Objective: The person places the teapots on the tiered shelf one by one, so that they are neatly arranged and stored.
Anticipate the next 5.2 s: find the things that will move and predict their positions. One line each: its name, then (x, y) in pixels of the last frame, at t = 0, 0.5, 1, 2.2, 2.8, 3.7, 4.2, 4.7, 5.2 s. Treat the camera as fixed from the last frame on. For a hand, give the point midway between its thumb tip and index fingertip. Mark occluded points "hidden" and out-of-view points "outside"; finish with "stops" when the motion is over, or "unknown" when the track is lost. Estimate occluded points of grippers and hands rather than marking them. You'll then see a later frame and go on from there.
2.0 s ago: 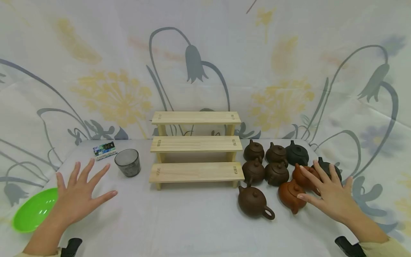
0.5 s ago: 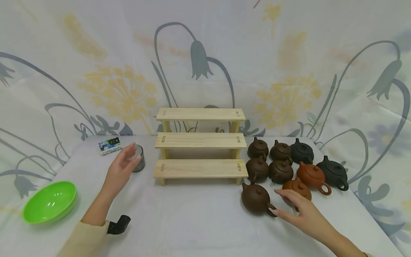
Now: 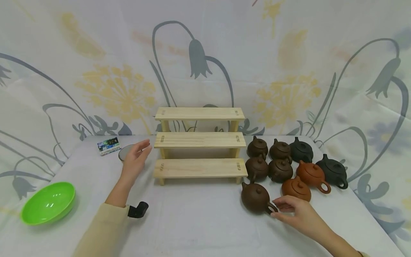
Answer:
round brown clay teapot: (256, 198) (255, 197) (254, 199) (225, 168) (209, 137) (182, 110) (180, 106) (178, 106) (176, 106)
left hand: (153, 143) (160, 137) stops
right hand: (272, 207) (271, 210) (271, 211) (247, 175) (229, 142) (198, 114) (192, 111) (186, 117) (180, 119)

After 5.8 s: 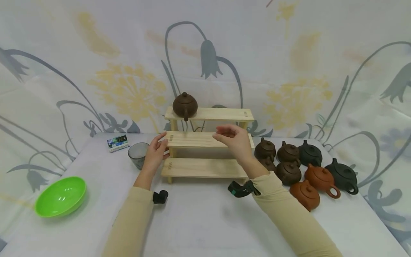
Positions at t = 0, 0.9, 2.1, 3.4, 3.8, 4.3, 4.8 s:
round brown clay teapot: (267, 166) (267, 166) (267, 166) (267, 172) (271, 169) (266, 151) (249, 134)
right hand: (216, 132) (249, 155) (262, 181) (265, 186) (271, 183) (265, 169) (250, 149)

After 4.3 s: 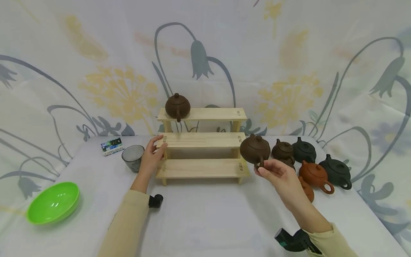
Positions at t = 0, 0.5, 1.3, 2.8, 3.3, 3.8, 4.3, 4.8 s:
round brown clay teapot: (255, 149) (239, 132) (215, 110) (204, 106) stops
right hand: (258, 167) (243, 148) (219, 122) (218, 124) (233, 134) (249, 145) (269, 158) (287, 169)

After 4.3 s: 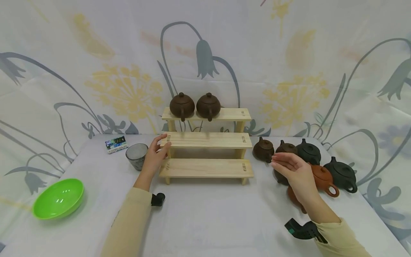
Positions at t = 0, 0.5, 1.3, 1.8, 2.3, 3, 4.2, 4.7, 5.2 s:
red-orange clay teapot: (295, 196) (295, 196) (295, 196) (295, 196) (302, 194) (302, 185) (264, 145) (250, 121) (241, 108)
right hand: (273, 159) (292, 171) (306, 192) (306, 207) (303, 207) (302, 201) (273, 159) (258, 133) (247, 118)

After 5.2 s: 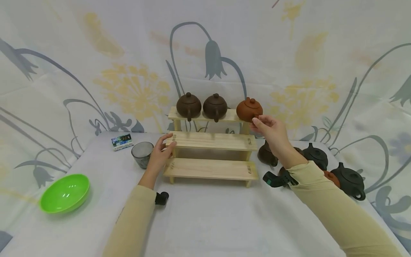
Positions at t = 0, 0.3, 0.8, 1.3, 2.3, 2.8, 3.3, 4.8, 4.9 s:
right hand: (254, 119) (252, 116) (247, 116) (251, 118) (271, 139) (280, 155) (288, 166) (286, 185) (286, 185)

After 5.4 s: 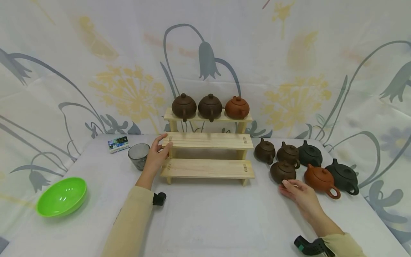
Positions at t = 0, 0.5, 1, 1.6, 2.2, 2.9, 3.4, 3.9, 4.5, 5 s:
small dark brown clay teapot: (283, 172) (279, 162) (266, 154) (242, 148) (218, 144) (195, 139) (188, 137) stops
right hand: (283, 180) (281, 174) (270, 169) (247, 162) (222, 158) (197, 151) (189, 148) (186, 147) (202, 152) (224, 157)

